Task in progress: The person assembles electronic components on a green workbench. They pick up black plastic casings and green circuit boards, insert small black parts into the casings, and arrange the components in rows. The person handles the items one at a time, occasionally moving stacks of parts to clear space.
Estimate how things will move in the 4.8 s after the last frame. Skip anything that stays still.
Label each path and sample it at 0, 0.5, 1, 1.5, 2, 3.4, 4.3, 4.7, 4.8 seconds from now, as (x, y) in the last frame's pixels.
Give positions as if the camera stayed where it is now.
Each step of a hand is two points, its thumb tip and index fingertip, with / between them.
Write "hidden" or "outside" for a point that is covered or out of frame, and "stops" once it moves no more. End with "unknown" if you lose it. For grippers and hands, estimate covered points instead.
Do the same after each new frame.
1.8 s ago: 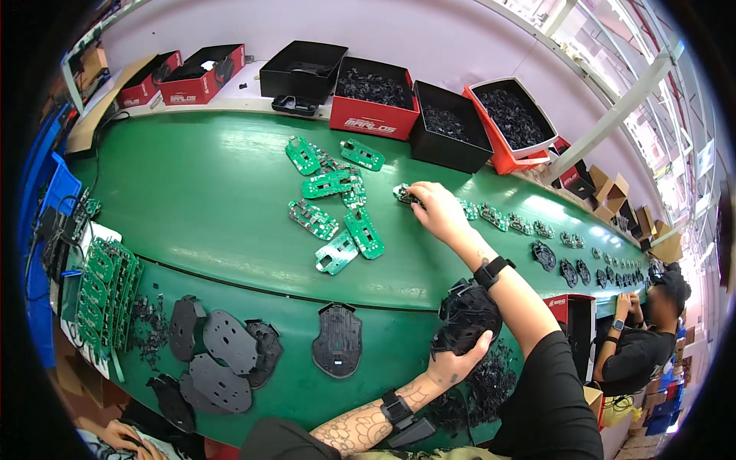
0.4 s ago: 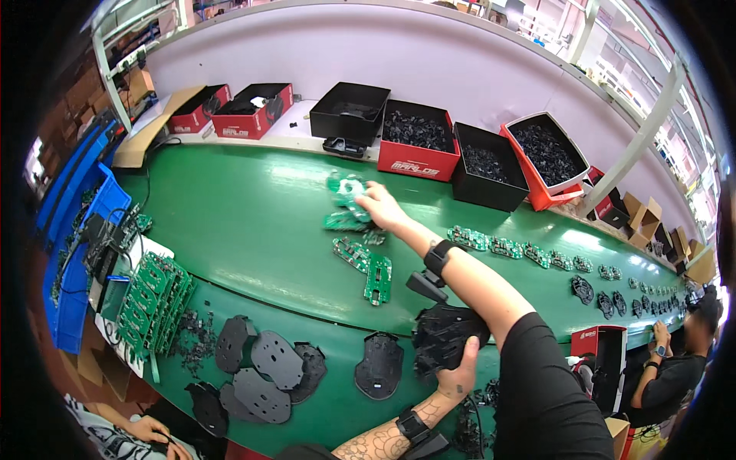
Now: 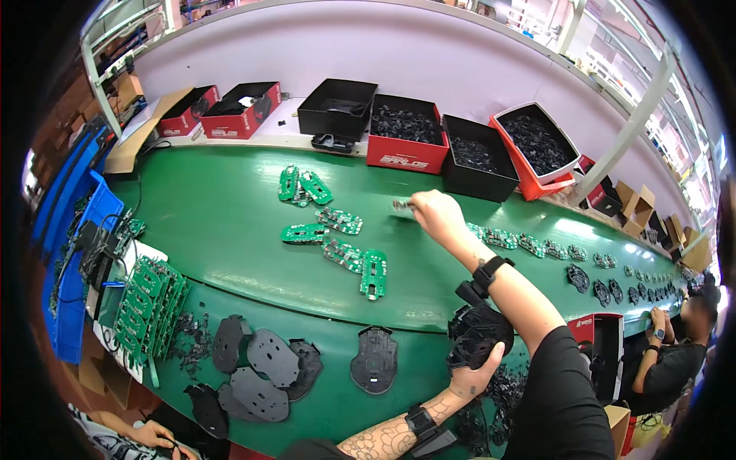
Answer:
stack of black plastic casings: (478, 333) (484, 334) (476, 328) (450, 327) (481, 335) (444, 320) (447, 319) (442, 320) (440, 320)
green circuit board: (405, 207) (428, 223) hidden hidden hidden hidden hidden hidden hidden
green circuit board: (374, 274) (374, 274) (384, 202) (348, 207) (381, 224) hidden hidden hidden hidden
green circuit board: (339, 220) (339, 220) (339, 220) (339, 220) (339, 220) (291, 208) (278, 217) (271, 222) (271, 222)
green circuit board: (305, 233) (305, 233) (305, 233) (305, 233) (305, 233) (305, 233) (287, 244) stops
left hand: (498, 342)/(498, 335) (506, 349)/(505, 340) (501, 341)/(501, 333) (476, 331)/(477, 324) (504, 346)/(503, 337) (468, 325)/(470, 321) (471, 323)/(473, 315) stops
right hand: (412, 214)/(414, 203) (409, 262)/(388, 243) (397, 214)/(400, 204) (365, 219)/(370, 210) (384, 244)/(393, 233) (333, 214)/(331, 204) (303, 245)/(300, 233) (295, 254)/(284, 242) (301, 253)/(293, 239)

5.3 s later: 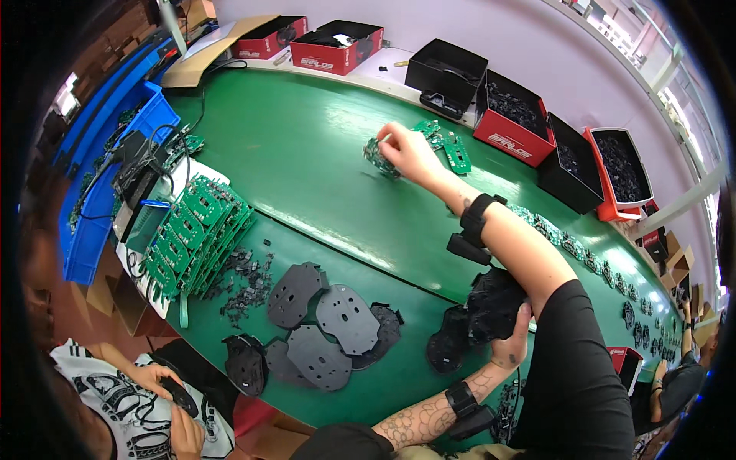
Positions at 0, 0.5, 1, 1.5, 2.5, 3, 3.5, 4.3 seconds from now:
stack of black plastic casings: (497, 304) (496, 305) (499, 305) (504, 305) (505, 301) (511, 304) (502, 310) (561, 332)
green circuit board: (381, 158) (383, 161) (380, 154) (401, 167) stops
green circuit board: (423, 130) (423, 130) (423, 130) (429, 138) (432, 135) (445, 139) (381, 93) (389, 105)
green circuit board: (457, 153) (457, 153) (457, 153) (463, 156) (472, 159) (473, 168) (352, 169) (343, 192)
green circuit board: (435, 141) (435, 141) (435, 141) (436, 149) (437, 157) (440, 160) (336, 125) (335, 132)
left hand: (525, 305)/(529, 298) (525, 307)/(528, 301) (527, 309)/(529, 300) (531, 309)/(534, 302) (528, 304)/(530, 300) (535, 310)/(535, 303) (532, 314)/(536, 306) (568, 351)/(566, 342)
right hand: (383, 149)/(385, 141) (400, 167)/(376, 164) (399, 165)/(384, 154) (427, 147)/(441, 126) (442, 137)/(451, 140) (453, 144)/(457, 145) (416, 85)/(395, 112) (616, 384)/(616, 373)

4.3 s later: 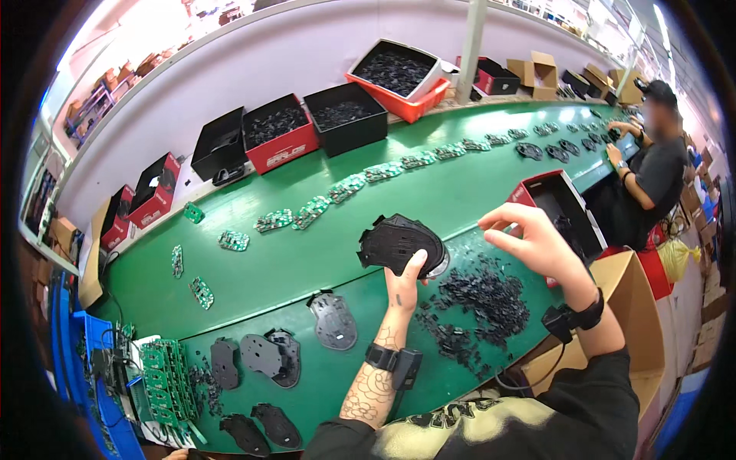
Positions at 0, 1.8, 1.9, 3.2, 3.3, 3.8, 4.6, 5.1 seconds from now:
stack of black plastic casings: (401, 245) (426, 253) (427, 253) (407, 248) (413, 249) (407, 255) (419, 244) (420, 245)
black plastic casing: hidden hidden hidden (499, 156) (523, 156) (524, 169) (525, 159) (525, 159)
left hand: (422, 252)/(421, 246) (442, 266)/(438, 256) (443, 266)/(439, 256) (415, 257)/(416, 253) (418, 258)/(419, 254) (417, 265)/(416, 258) (429, 253)/(429, 251) (431, 257)/(431, 254)
right hand: (491, 234)/(487, 225) (447, 250)/(448, 243) (447, 249)/(448, 243) (506, 151)/(503, 145) (525, 149)/(522, 145) (523, 158)/(522, 155) (477, 274)/(474, 269) (468, 279)/(471, 272)

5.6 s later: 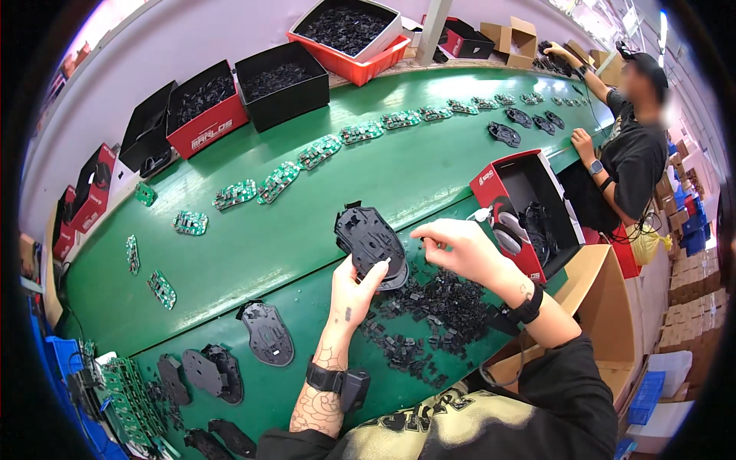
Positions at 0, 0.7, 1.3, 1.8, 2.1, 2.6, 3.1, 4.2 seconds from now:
stack of black plastic casings: (370, 244) (369, 259) (365, 259) (378, 252) (376, 245) (376, 248) (379, 249) (419, 218)
black plastic casing: hidden (372, 241) (486, 143) (493, 134) (497, 127) stops
left hand: (385, 262)/(384, 255) (391, 271)/(384, 259) (376, 275)/(384, 267) (392, 271)/(398, 264) (383, 259)/(397, 251) (385, 255)/(399, 246) (390, 258)/(401, 252) (392, 266)/(387, 239)
right hand: (428, 249)/(419, 235) (383, 239)/(384, 224) (484, 129)/(483, 125) (492, 126)/(495, 125) (499, 113)/(493, 110) (452, 273)/(451, 267) (447, 276)/(452, 270) (439, 211)/(433, 201)

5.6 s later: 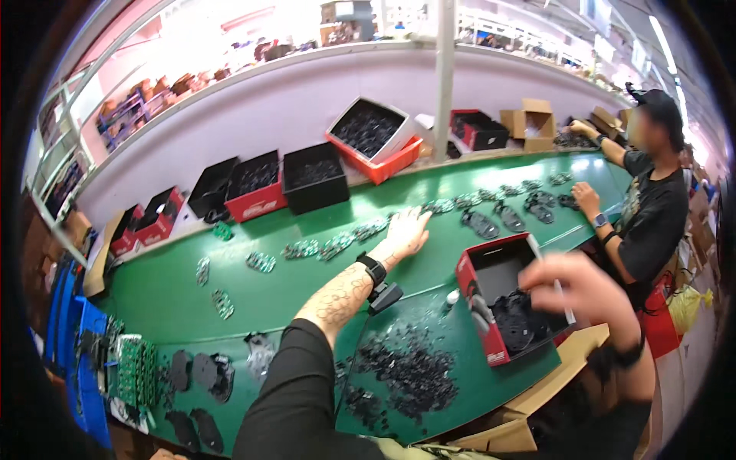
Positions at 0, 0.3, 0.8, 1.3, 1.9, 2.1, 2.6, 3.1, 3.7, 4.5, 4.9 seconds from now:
green circuit board: (336, 244) (336, 244) (335, 251) (329, 252) (320, 252) (317, 251) (310, 247) stops
green circuit board: (301, 248) (301, 248) (301, 248) (301, 248) (293, 252) (290, 253) (284, 256) (259, 257) (305, 250) stops
green circuit board: (261, 262) (261, 262) (261, 262) (261, 262) (267, 257) (264, 260) (257, 266) (249, 272) (242, 269) (233, 266) (226, 268)
left hand: (426, 233)/(428, 213) (441, 227)/(441, 208) (393, 228)/(395, 215) (357, 246)/(352, 227) (317, 263)/(319, 241) (312, 261)/(312, 241) (285, 268)/(278, 249) (250, 283)/(245, 268) (243, 262)/(245, 253) (223, 261)/(223, 255) (226, 271)/(223, 263)
right hand: (537, 304)/(530, 287) (562, 422)/(559, 416) (540, 413)/(537, 406) (542, 407)/(537, 407) (542, 405)/(538, 406) (543, 405)/(538, 405) (546, 405)/(540, 404) stops

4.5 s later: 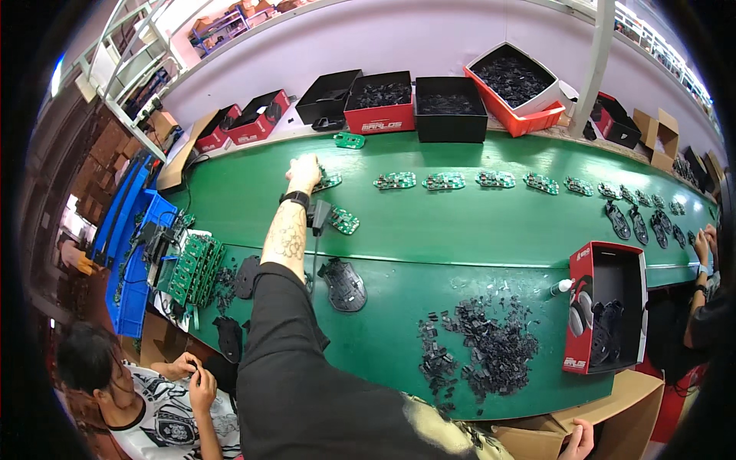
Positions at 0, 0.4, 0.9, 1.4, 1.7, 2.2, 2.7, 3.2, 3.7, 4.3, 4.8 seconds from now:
green circuit board: (327, 181) (319, 181) (360, 181) stops
green circuit board: (350, 140) (350, 140) (350, 140) (350, 140) (350, 140) (350, 140) (350, 140) (351, 139) (255, 194) (345, 236) (345, 236)
green circuit board: (343, 220) (343, 220) (343, 220) (343, 220) (351, 222) (273, 204) (298, 187) stops
left hand: (314, 172)/(316, 167) (317, 184)/(315, 175) (316, 176)/(315, 165) (301, 197)/(307, 183) (340, 226)/(354, 208) (267, 207)/(269, 203) (282, 174)/(287, 169) (344, 151)/(343, 135) (249, 199)/(251, 190) (268, 162)/(272, 141) outside
right hand: (579, 425)/(575, 421) (582, 425)/(576, 421) (582, 423)/(577, 420) (581, 423)/(575, 419) (582, 423)/(577, 418) (581, 423)/(575, 419) (581, 425)/(575, 422) (583, 425)/(577, 422) (583, 424)/(577, 420) (592, 417)/(592, 413) (605, 322)/(620, 296)

